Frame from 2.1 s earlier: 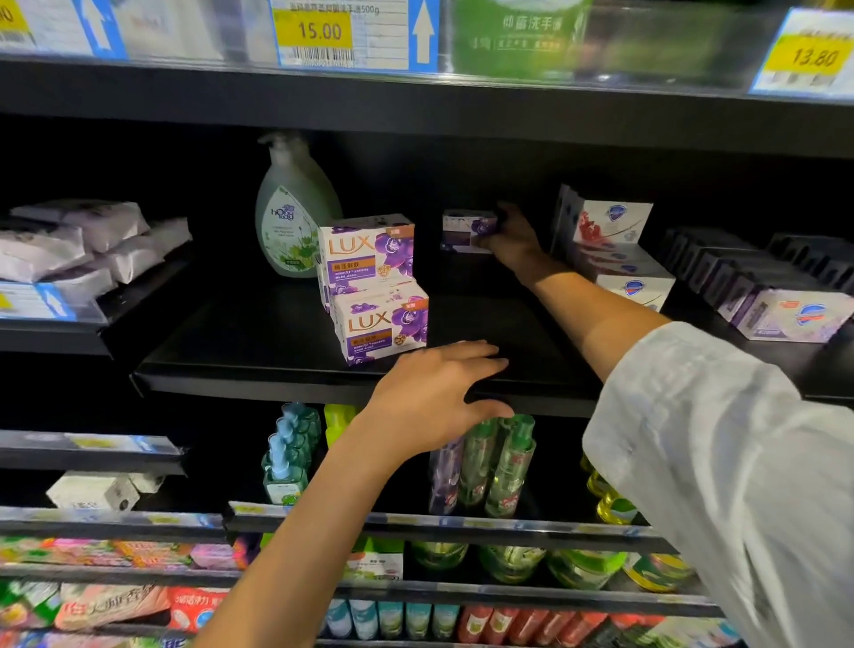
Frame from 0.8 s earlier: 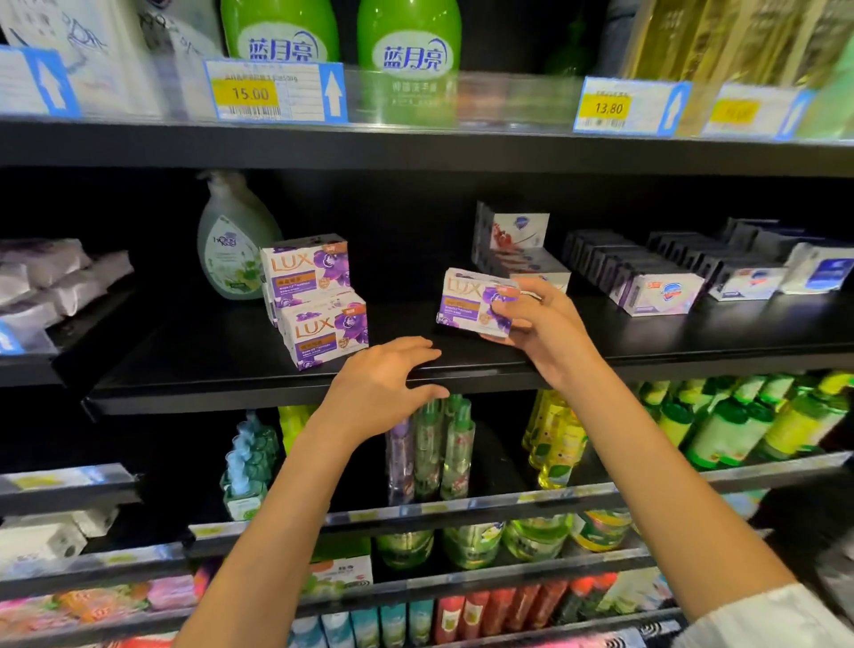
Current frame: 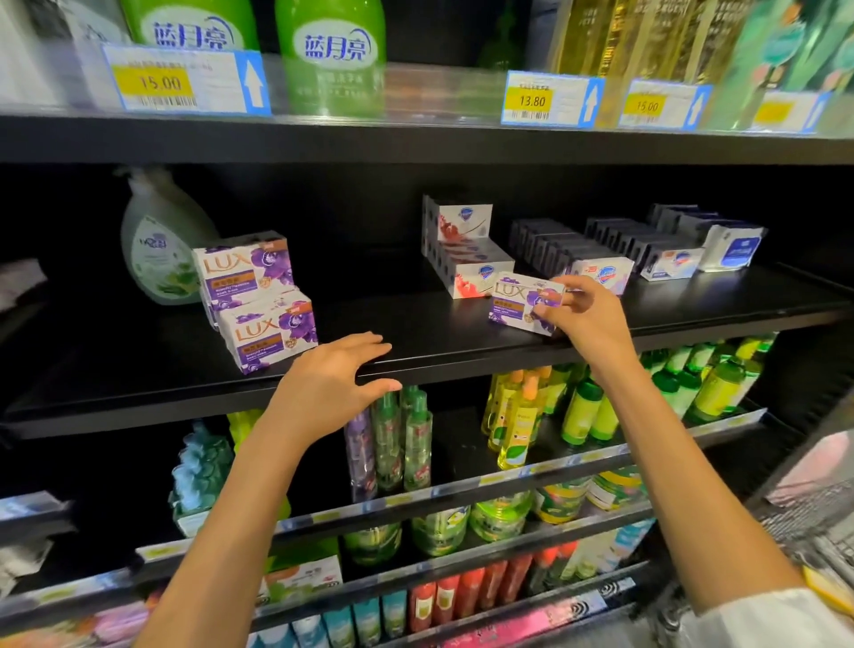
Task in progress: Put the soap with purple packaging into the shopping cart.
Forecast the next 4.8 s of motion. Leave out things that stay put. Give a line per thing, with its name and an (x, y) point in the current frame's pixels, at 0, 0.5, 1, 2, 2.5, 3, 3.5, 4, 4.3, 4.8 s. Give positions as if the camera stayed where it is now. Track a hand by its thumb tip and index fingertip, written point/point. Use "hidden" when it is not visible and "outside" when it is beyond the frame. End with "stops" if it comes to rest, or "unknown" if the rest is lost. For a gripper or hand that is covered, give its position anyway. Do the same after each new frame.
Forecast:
purple and white LUX soap box: (243, 269) (243, 269) (243, 269) (347, 261) (354, 271) (346, 255) (340, 242) (338, 242) (332, 228) (332, 228)
purple and white LUX soap box: (271, 331) (271, 331) (271, 331) (273, 329) (305, 336) (332, 333) (335, 330) (336, 328) (335, 329) (352, 277)
left hand: (397, 377)/(388, 335) (396, 373)/(388, 334) (345, 390)/(342, 362) (272, 341)/(216, 311) (286, 346)/(254, 307) (325, 345)/(294, 294) (326, 343)/(292, 292) (329, 341)/(292, 292) (329, 343)/(296, 294) (345, 291)/(326, 255)
right hand: (534, 311)/(553, 284) (493, 295)/(488, 273) (319, 291)/(324, 253) (372, 267)/(379, 246) (367, 276)/(378, 254) (355, 275)/(373, 250) (343, 253)/(363, 231) (348, 253)/(372, 229) (370, 277)/(376, 267) (393, 336)/(399, 312)

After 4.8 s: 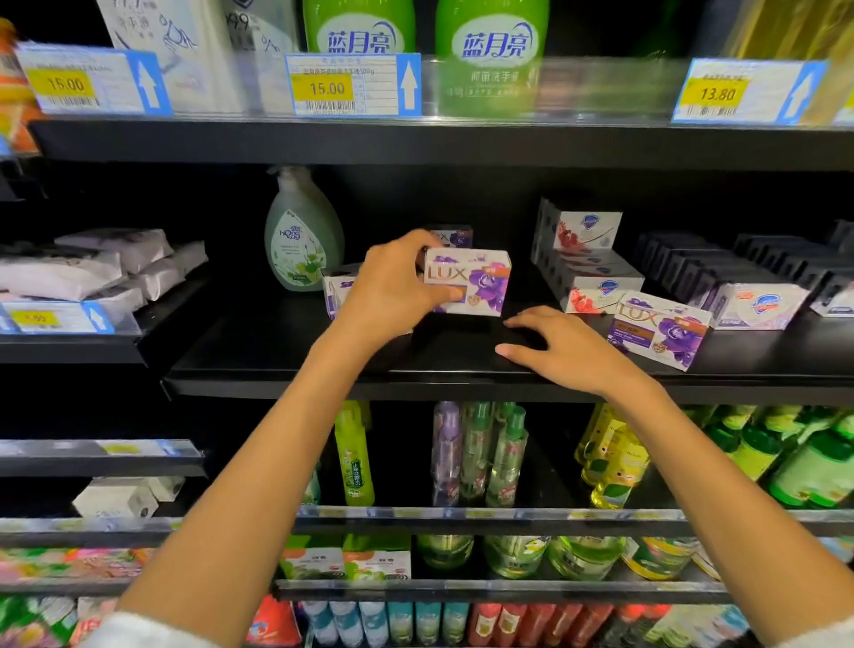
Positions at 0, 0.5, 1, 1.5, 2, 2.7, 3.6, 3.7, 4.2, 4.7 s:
purple and white LUX soap box: (467, 282) (445, 258) (441, 257) (447, 250) (446, 249) (444, 234) stops
purple and white LUX soap box: (376, 305) (376, 305) (376, 305) (376, 305) (376, 305) (376, 308) (469, 305) (470, 297) (448, 265) (443, 255)
purple and white LUX soap box: hidden hidden hidden hidden hidden (369, 273) (373, 298) (372, 298) (395, 308) (396, 310)
left hand: (459, 296)/(444, 258) (436, 265)/(428, 239) (429, 268)/(428, 240) (437, 259)/(431, 235) (432, 255)/(423, 223) (333, 287)/(337, 275) (362, 306)/(335, 284) (362, 303)/(337, 286) (383, 321)/(369, 280) (381, 324)/(369, 282)
right hand: (500, 347)/(506, 321) (497, 347)/(505, 320) (500, 345)/(505, 317) (499, 344)/(505, 319) (498, 342)/(503, 315) (404, 314)/(408, 275) (486, 316)/(497, 287) (485, 303)/(498, 284) (458, 278)/(473, 262) (456, 271)/(472, 251)

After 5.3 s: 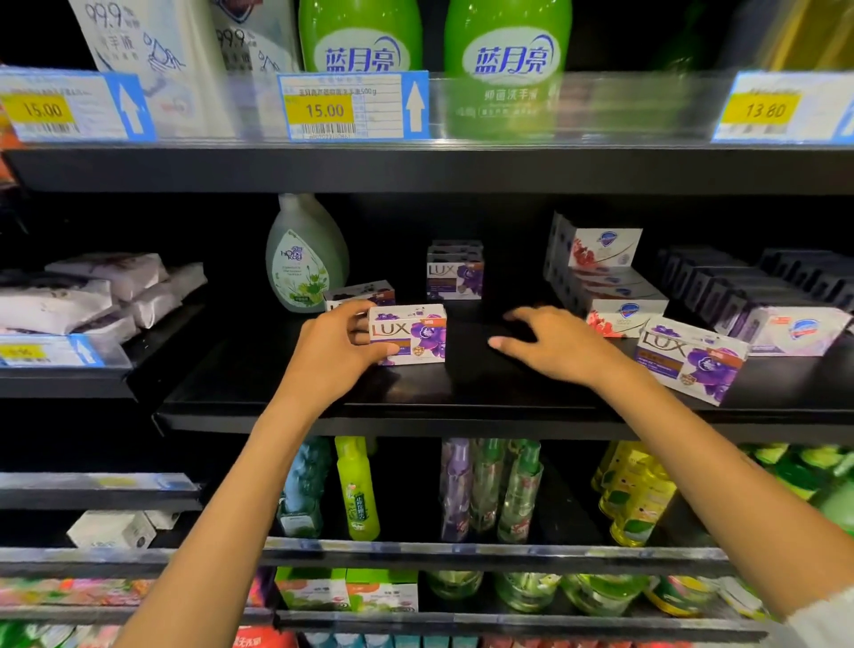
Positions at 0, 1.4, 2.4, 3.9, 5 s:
purple and white LUX soap box: (691, 359) (691, 359) (691, 359) (678, 361) (529, 336)
purple and white LUX soap box: (407, 334) (459, 290) (460, 284) (460, 284) hidden
purple and white LUX soap box: (360, 297) (360, 297) (429, 322) (455, 298) (455, 298)
left hand: (392, 350)/(373, 308) (439, 303)/(436, 252) (412, 326)/(399, 299) (525, 424)/(520, 375) (599, 421)/(583, 368)
right hand: (492, 340)/(509, 316) (504, 354)/(512, 332) (524, 426)/(512, 366) (679, 375)/(688, 332) (648, 318)/(655, 302)

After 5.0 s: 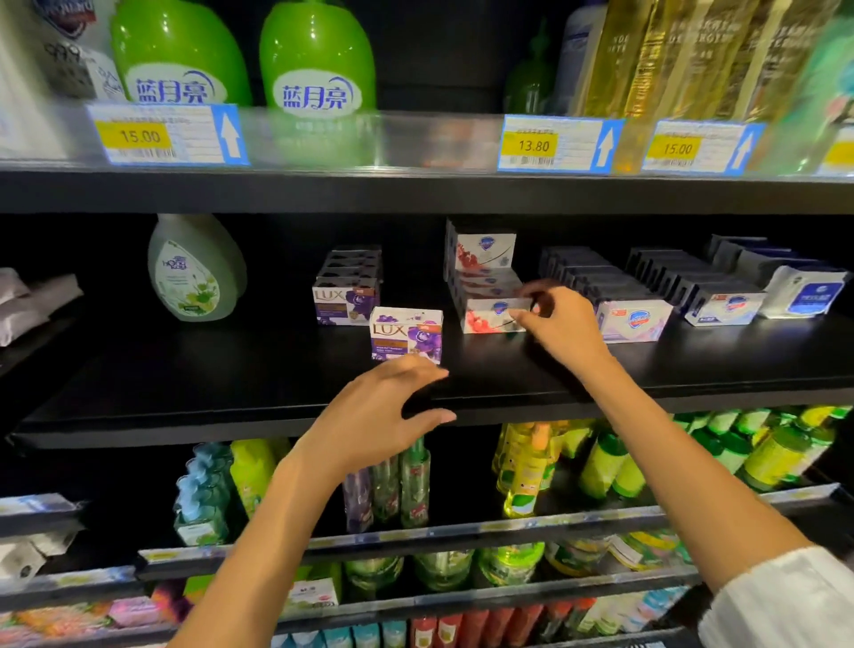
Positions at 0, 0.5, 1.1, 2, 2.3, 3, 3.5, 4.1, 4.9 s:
purple and white LUX soap box: (406, 335) (406, 335) (406, 335) (417, 337) (468, 357) outside outside outside outside
red and white Safeguard soap box: (496, 314) (499, 316) (526, 329) (544, 356) (601, 376) outside outside outside outside
left hand: (451, 409)/(447, 362) (492, 411)/(473, 365) (494, 413)/(474, 371) (407, 343)/(382, 324) (459, 354)/(433, 342) outside outside outside outside
right hand: (514, 314)/(521, 299) (512, 324)/(518, 292) (540, 325)/(544, 309) (560, 346)/(558, 324) (626, 370)/(617, 342) outside outside outside outside

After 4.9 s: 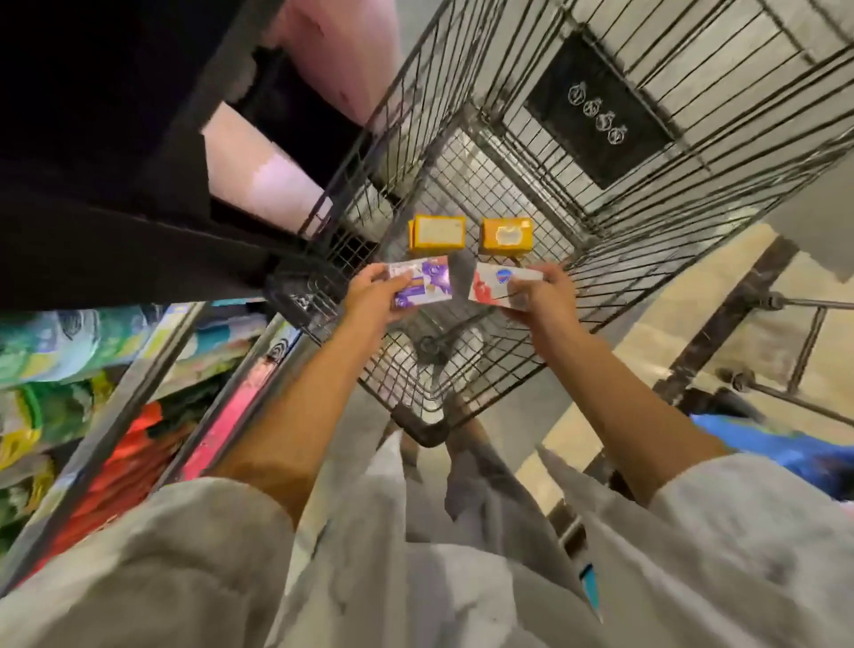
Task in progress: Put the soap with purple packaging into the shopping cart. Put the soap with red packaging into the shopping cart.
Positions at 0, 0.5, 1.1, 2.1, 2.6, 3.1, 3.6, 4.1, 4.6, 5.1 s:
purple and white LUX soap box: (419, 281) (427, 274) (422, 273) (475, 597) hidden hidden hidden hidden hidden hidden
red and white Safeguard soap box: (504, 286) (481, 270) (484, 274) hidden hidden hidden hidden hidden hidden hidden
left hand: (408, 280)/(401, 273) (421, 274)/(414, 271) (411, 278)/(409, 275) outside outside outside outside unknown
right hand: (508, 293)/(524, 273) (484, 271)/(491, 268) (494, 268)/(505, 258) outside outside outside outside unknown

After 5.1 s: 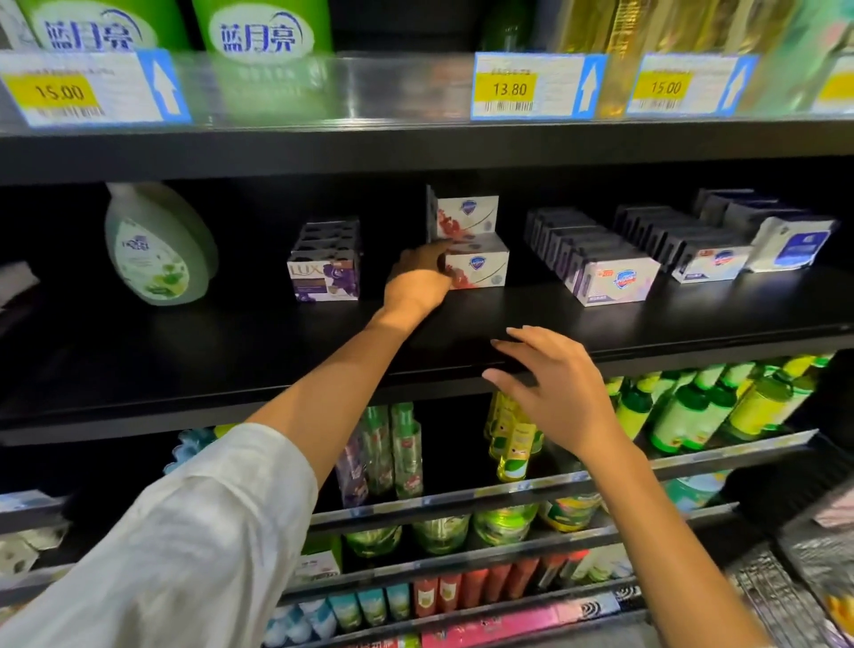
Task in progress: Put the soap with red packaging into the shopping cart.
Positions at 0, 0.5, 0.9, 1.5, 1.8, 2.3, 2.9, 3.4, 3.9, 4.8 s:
red and white Safeguard soap box: (475, 267) (459, 271) (451, 292) (443, 282) (450, 280) (449, 289) (454, 291) (449, 284) (453, 286) (447, 292)
left hand: (454, 271)/(458, 240) (436, 272)/(430, 252) (425, 292)/(422, 266) (417, 278)/(416, 268) (427, 290)/(425, 268) (421, 289)/(416, 268) (431, 289)/(422, 268) (425, 299)/(418, 268) (424, 275)/(429, 280) (430, 292)/(421, 274)
right hand: (493, 368)/(500, 341) (505, 272)/(505, 246) (477, 266)/(465, 275) (475, 276)/(467, 271) (476, 277)/(465, 270) (470, 303)/(473, 261) (475, 295)/(475, 273) (482, 266)/(470, 269) (476, 290)/(473, 279) (470, 301)/(472, 274)

